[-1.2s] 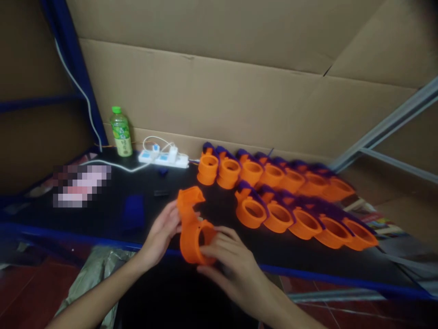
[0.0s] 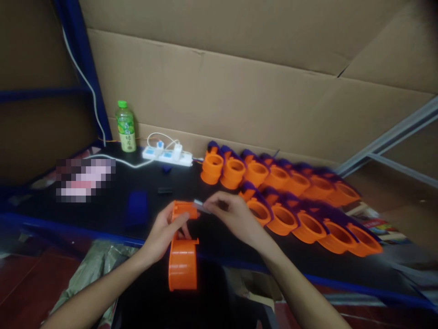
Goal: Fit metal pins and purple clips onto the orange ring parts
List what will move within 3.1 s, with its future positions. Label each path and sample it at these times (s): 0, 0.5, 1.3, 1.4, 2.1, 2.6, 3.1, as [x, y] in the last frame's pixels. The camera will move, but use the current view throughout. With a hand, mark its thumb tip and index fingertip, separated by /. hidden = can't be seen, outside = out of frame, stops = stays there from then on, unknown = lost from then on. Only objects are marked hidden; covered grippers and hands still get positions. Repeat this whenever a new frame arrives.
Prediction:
orange plastic ring part: [183, 249] [182, 249] [183, 253] [184, 253] [188, 257] [192, 259] [185, 244]
silver metal pin: [201, 206] [204, 205] [206, 208] [206, 210] [195, 209] [196, 210] [175, 198]
small black bar piece: [164, 191] [164, 191] [164, 191] [164, 191] [164, 191] [164, 191] [190, 178]
left hand: [189, 212]/[191, 207] [188, 212]/[191, 206] [189, 213]/[192, 210] [189, 214]/[192, 210] [194, 218]/[195, 215] [196, 219]/[196, 216] [181, 207]/[180, 204]
right hand: [206, 203]/[204, 207] [212, 203]/[211, 207] [209, 205]/[211, 210] [208, 205]/[210, 211] [200, 207]/[203, 210] [180, 190]/[181, 195] [186, 184]/[186, 177]

